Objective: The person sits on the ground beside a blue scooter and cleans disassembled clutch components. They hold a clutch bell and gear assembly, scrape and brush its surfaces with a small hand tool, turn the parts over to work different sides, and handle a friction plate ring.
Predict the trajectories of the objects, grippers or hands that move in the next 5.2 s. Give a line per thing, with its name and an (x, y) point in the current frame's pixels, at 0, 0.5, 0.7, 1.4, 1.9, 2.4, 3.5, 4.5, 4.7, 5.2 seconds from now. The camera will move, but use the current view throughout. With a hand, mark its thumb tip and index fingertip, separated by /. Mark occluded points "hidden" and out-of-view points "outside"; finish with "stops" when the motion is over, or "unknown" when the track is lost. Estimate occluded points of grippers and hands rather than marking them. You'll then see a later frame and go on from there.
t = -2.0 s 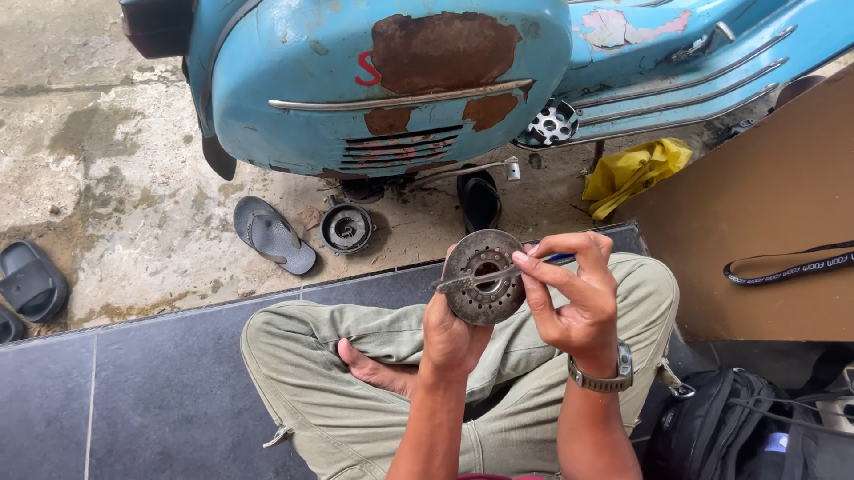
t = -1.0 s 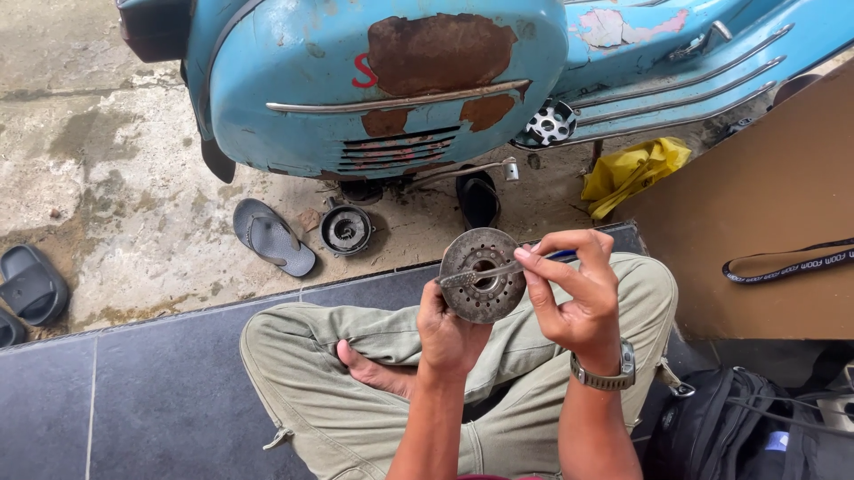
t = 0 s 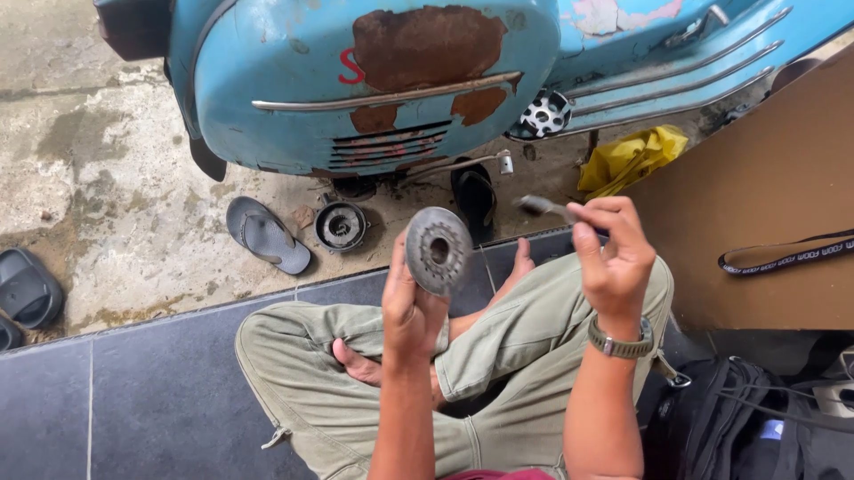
small cleaning brush: (566, 213) (568, 203) (563, 198) (455, 196) (443, 201) (445, 199) (452, 200) (458, 218) stops
round clutch plate with gear: (438, 251) (445, 253) (444, 260) (446, 267) (442, 276) stops
flat friction plate ring: (340, 225) (340, 225) (340, 225) (340, 225) (340, 225) (339, 220) (349, 230) (422, 247) (415, 245) (387, 241)
left hand: (412, 257)/(424, 223) (462, 263)/(438, 241) (456, 268)/(439, 251) (460, 282)/(442, 259) (356, 227)/(349, 232) (349, 236)/(347, 238) (362, 231)/(362, 235) (382, 241)/(428, 233) (378, 238)/(417, 223) (359, 240)/(390, 211)
right hand: (576, 221)/(569, 208) (578, 213)/(571, 201) (574, 211)/(566, 200) (475, 202)/(464, 193) (459, 207)/(450, 202) (458, 205)/(448, 200) (471, 203)/(461, 196) (451, 237)/(449, 241) (448, 239)/(447, 241) (457, 236)/(457, 235)

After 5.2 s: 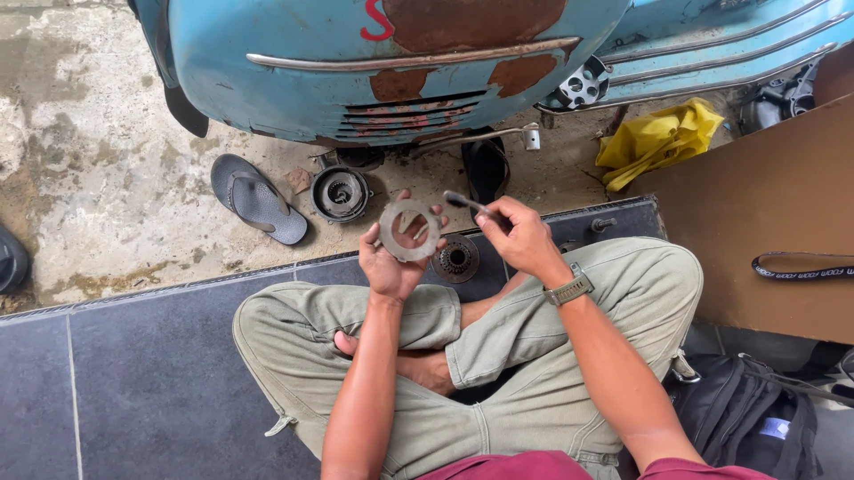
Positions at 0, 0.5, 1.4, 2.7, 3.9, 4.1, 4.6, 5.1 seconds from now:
small cleaning brush: (480, 209) (634, 83) (618, 98) (465, 224) (471, 207) stops
round clutch plate with gear: (455, 259) (455, 259) (455, 259) (387, 232) (453, 258) stops
flat friction plate ring: (408, 229) (452, 248) (457, 264) (377, 243) (450, 265) stops
clutch bell with holes: (583, 83) (583, 83) (587, 104) (450, 250) (453, 266) stops
left hand: (372, 224)/(406, 190) (460, 260)/(453, 222) (457, 279)/(451, 255) (391, 246)/(374, 220) (435, 268)/(447, 245) (435, 270)/(447, 249) (435, 268)/(447, 248) (439, 270)/(446, 241)
right hand: (481, 223)/(481, 222) (605, 101)/(600, 111) (600, 118)/(599, 136) (474, 234)/(491, 245) (476, 219)/(487, 237) (476, 215)/(487, 236) (478, 213)/(488, 233) (483, 214)/(490, 225)

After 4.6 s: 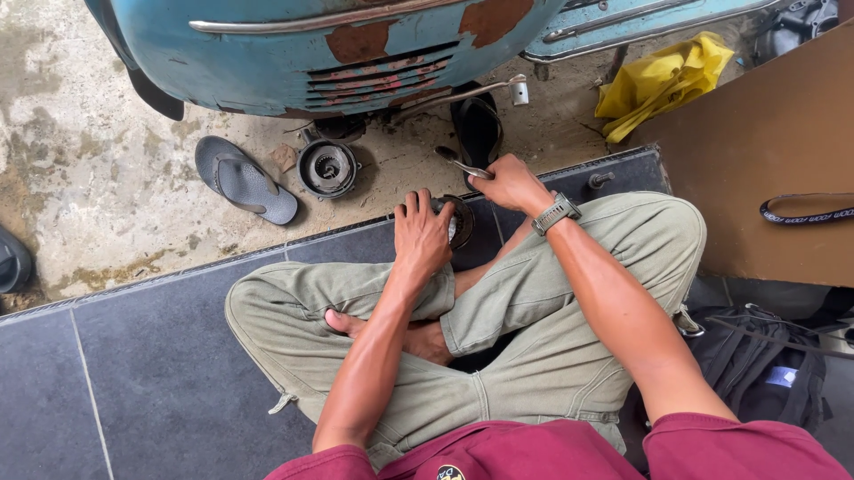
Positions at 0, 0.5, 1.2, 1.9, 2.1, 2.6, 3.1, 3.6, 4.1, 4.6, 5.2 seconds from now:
small cleaning brush: (468, 168) (471, 165) (633, 123) (558, 177) (569, 150) (467, 183) (475, 183) (423, 226) (422, 237) (424, 241) (485, 187)
round clutch plate with gear: (454, 221) (454, 219) (449, 218) (449, 215) (449, 215) (445, 220) (422, 215) (346, 190) (365, 188) (373, 190) (393, 200)
flat friction plate ring: (448, 227) (445, 225) (438, 218) (425, 207) (425, 207) (437, 215) (403, 218) (329, 202) (347, 199) (355, 202) (377, 208)
dark perforated plate with hub: hidden hidden (568, 219) (568, 205) (569, 171) (469, 194) (476, 185) (433, 225) (433, 225) (435, 227) (440, 226)
left hand: (435, 234)/(446, 214) (440, 236)/(445, 206) (447, 228)/(439, 198) (436, 216)/(426, 190) (432, 214)/(427, 193) (446, 231)/(435, 205) (420, 228)/(404, 202) (353, 200)/(327, 180) (374, 201)/(349, 176) (381, 202)/(358, 178) (401, 213)/(383, 187)
right hand: (476, 176)/(488, 195) (480, 176)/(490, 188) (621, 154)/(617, 162) (566, 203)/(583, 197) (575, 173)/(588, 166) (479, 198)/(489, 186) (470, 201)/(486, 191) (442, 229)/(449, 215) (442, 233)/(446, 217) (444, 234)/(446, 220) (481, 197)/(478, 181)

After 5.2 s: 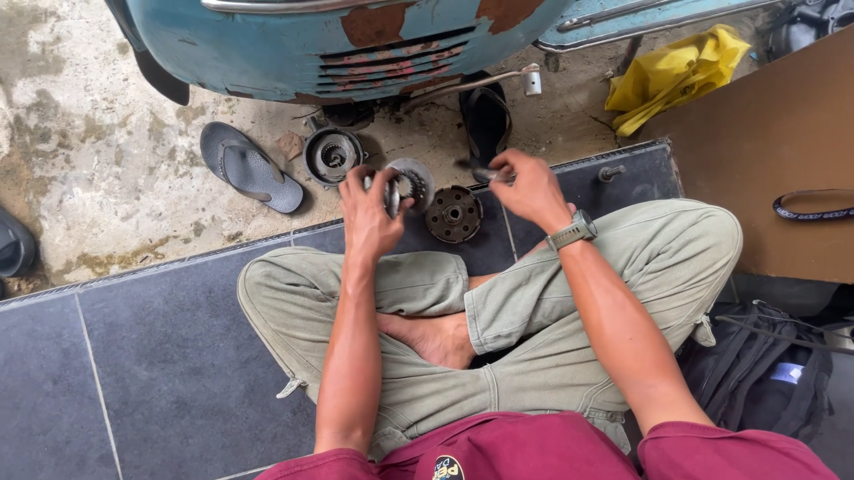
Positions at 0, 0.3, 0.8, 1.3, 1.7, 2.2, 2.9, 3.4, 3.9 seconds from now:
small cleaning brush: (498, 175) (495, 161) (487, 163) (486, 183) (485, 174) (481, 184) (467, 194) (486, 184) (491, 176)
round clutch plate with gear: (408, 187) (458, 210) (459, 213) (469, 217) hidden hidden hidden hidden hidden
flat friction plate ring: (391, 195) (447, 218) (449, 221) (437, 220) (446, 212) (453, 205) (455, 206) stops
left hand: (415, 201)/(397, 174) (458, 225)/(448, 196) (457, 230)/(450, 203) (401, 199)/(437, 178) (408, 192)/(451, 183) (410, 188)/(450, 182) (411, 192)/(450, 183) (410, 185)/(452, 177) (416, 187)/(456, 178)
right hand: (494, 185)/(491, 169) (507, 174)/(502, 158) (493, 177)/(495, 159) (510, 198)/(496, 186) (505, 190)/(495, 172) (495, 192)/(491, 178) (487, 198)/(481, 186) (492, 194)/(486, 182) (503, 185)/(497, 174)

